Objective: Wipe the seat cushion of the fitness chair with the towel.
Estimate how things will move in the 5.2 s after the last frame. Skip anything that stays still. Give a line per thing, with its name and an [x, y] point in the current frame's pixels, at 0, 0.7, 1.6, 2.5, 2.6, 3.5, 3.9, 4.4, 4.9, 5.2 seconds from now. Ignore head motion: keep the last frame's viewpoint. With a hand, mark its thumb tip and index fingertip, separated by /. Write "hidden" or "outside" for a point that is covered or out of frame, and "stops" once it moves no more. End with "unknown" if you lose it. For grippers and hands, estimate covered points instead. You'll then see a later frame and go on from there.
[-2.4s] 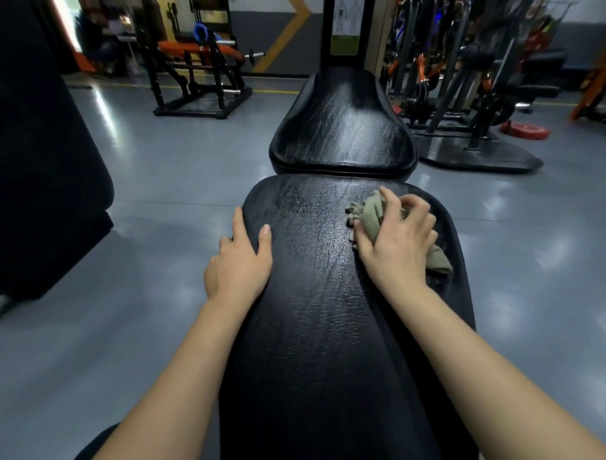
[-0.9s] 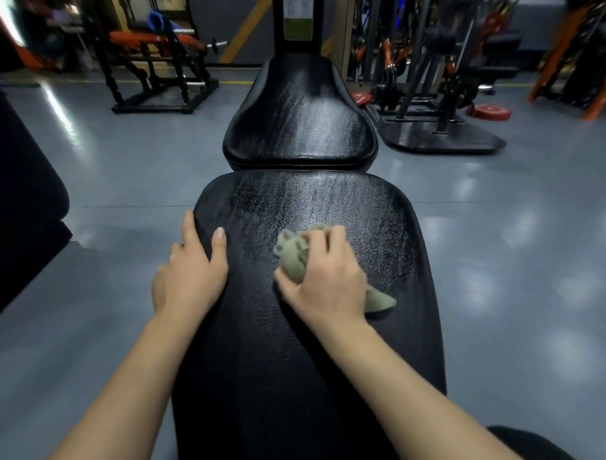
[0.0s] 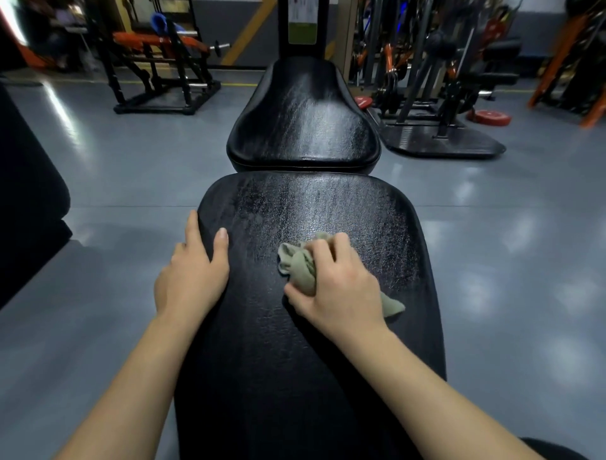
light green towel: [303, 267] [305, 256] [283, 185] [275, 218] [272, 195] [277, 236] [273, 279] [263, 169] [264, 178] [267, 249]
left hand: [222, 230]/[192, 212] [222, 229]/[192, 209] [223, 228]/[185, 205] [226, 228]/[211, 244] [226, 227]/[211, 245] [218, 221]/[218, 241] [217, 221]/[218, 243] [215, 222]/[217, 242] stops
right hand: [285, 285]/[311, 254] [291, 269]/[311, 246] [268, 187]/[297, 176] [263, 221]/[293, 215] [260, 200]/[289, 191] [260, 236]/[290, 229] [261, 285]/[290, 272] [252, 167]/[277, 159] [250, 182]/[280, 170] [253, 261]/[281, 243]

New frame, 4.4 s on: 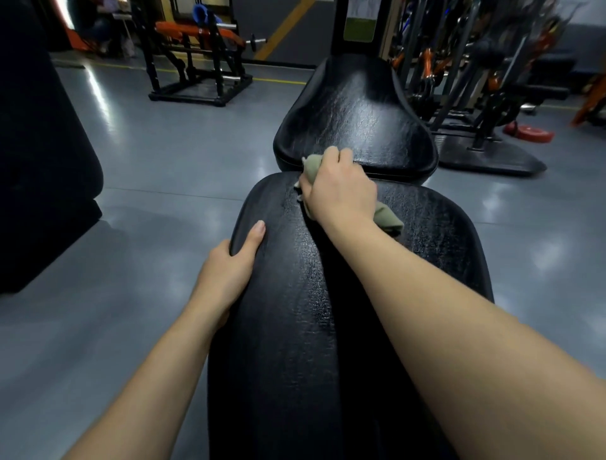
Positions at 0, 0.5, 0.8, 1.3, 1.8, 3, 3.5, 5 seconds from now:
light green towel: [313, 170] [315, 180] [315, 256] [310, 288] [327, 248] [326, 248] [299, 277] [346, 246]
left hand: [262, 222]/[258, 242] [262, 220]/[259, 242] [263, 219]/[257, 244] [260, 223]/[251, 248] [263, 222]/[252, 248] [262, 223]/[253, 250] [260, 221]/[251, 241] [258, 222]/[229, 231]
right hand: [303, 167]/[329, 161] [300, 183]/[332, 172] [299, 268]/[330, 251] [297, 303]/[317, 269] [320, 269]/[329, 233] [331, 267]/[340, 238] [284, 287]/[306, 275] [341, 260]/[339, 239]

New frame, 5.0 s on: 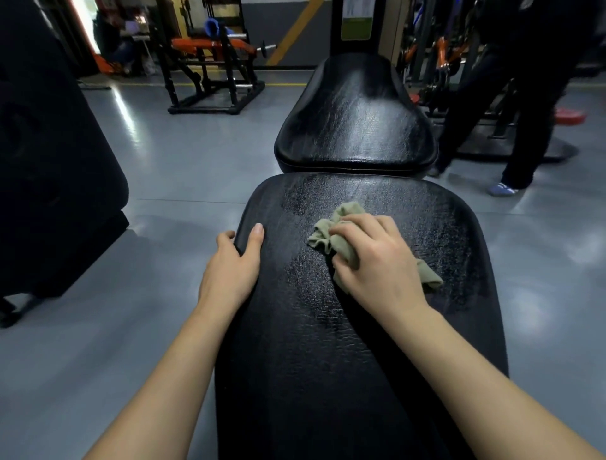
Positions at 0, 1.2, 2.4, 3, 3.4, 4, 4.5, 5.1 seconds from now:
light green towel: [343, 242] [294, 182] [278, 200] [280, 220] [282, 267] [275, 173] [281, 223] [266, 252]
left hand: [257, 223]/[234, 233] [257, 227]/[242, 252] [231, 219]/[242, 240] [238, 219]/[259, 242] [234, 220]/[249, 232] [233, 209]/[256, 230] [242, 223]/[271, 237] [229, 229]/[265, 244]
right hand: [338, 256]/[335, 235] [288, 186]/[290, 176] [276, 205]/[277, 191] [276, 232]/[280, 214] [278, 274]/[277, 261] [270, 169]/[272, 164] [274, 228]/[275, 213] [259, 256]/[263, 244]

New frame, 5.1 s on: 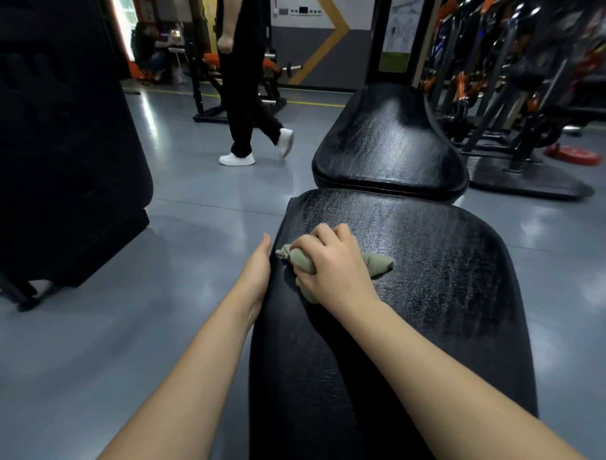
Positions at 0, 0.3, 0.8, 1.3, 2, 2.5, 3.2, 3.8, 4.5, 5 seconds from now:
light green towel: [303, 260] [296, 200] [296, 209] [308, 270] [298, 197] [312, 261] [280, 255] [278, 284] [365, 284] [401, 285]
left hand: [269, 235]/[300, 253] [275, 236]/[298, 252] [278, 236]/[300, 253] [273, 237]/[300, 258] [280, 239]/[301, 255] [272, 257]/[287, 266] [239, 292]/[240, 272] [215, 270]/[225, 265] [246, 234]/[274, 261] [249, 246]/[266, 268]
right hand: [296, 263]/[301, 252] [287, 199]/[294, 193] [282, 210]/[295, 208] [296, 273]/[296, 265] [282, 198]/[294, 194] [296, 263]/[301, 256] [271, 255]/[273, 247] [270, 284]/[269, 273] [356, 287]/[367, 273] [387, 295]/[399, 266]

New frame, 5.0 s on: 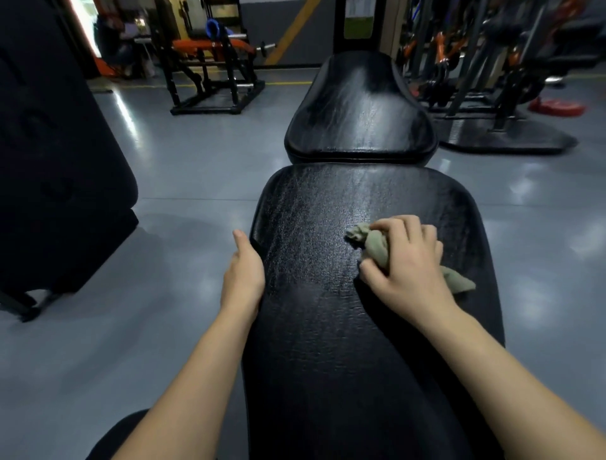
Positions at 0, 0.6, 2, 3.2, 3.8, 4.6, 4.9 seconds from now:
light green towel: [377, 248] [399, 237] [356, 281] [427, 265] [435, 260] [435, 225] [401, 264]
left hand: [228, 227]/[252, 249] [238, 229]/[254, 249] [322, 244]/[312, 222] [328, 249]/[315, 220] [336, 247]/[329, 224] [334, 256]/[334, 230] [332, 254]/[335, 229]
right hand: [364, 259]/[373, 230] [387, 246]/[402, 229] [339, 296]/[365, 280] [414, 284]/[430, 262] [408, 274]/[441, 252] [431, 245]/[425, 223] [391, 288]/[397, 284]

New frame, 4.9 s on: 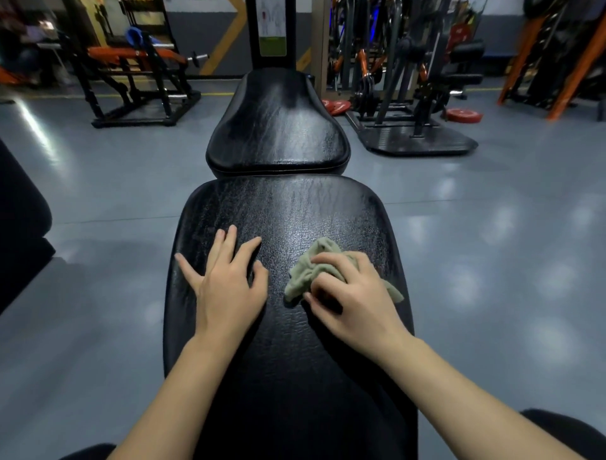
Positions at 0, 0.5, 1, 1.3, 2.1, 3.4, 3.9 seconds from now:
light green towel: [317, 267] [332, 244] [369, 208] [349, 206] [350, 172] [325, 179] [337, 183]
left hand: [256, 266]/[256, 240] [249, 259]/[248, 235] [251, 259]/[248, 235] [249, 253]/[250, 234] [252, 259]/[250, 232] stops
right hand: [310, 292]/[315, 287] [324, 255]/[330, 239] [363, 218]/[371, 202] [342, 213]/[342, 197] [344, 178]/[349, 169] [322, 194]/[326, 172] [332, 193]/[332, 174]

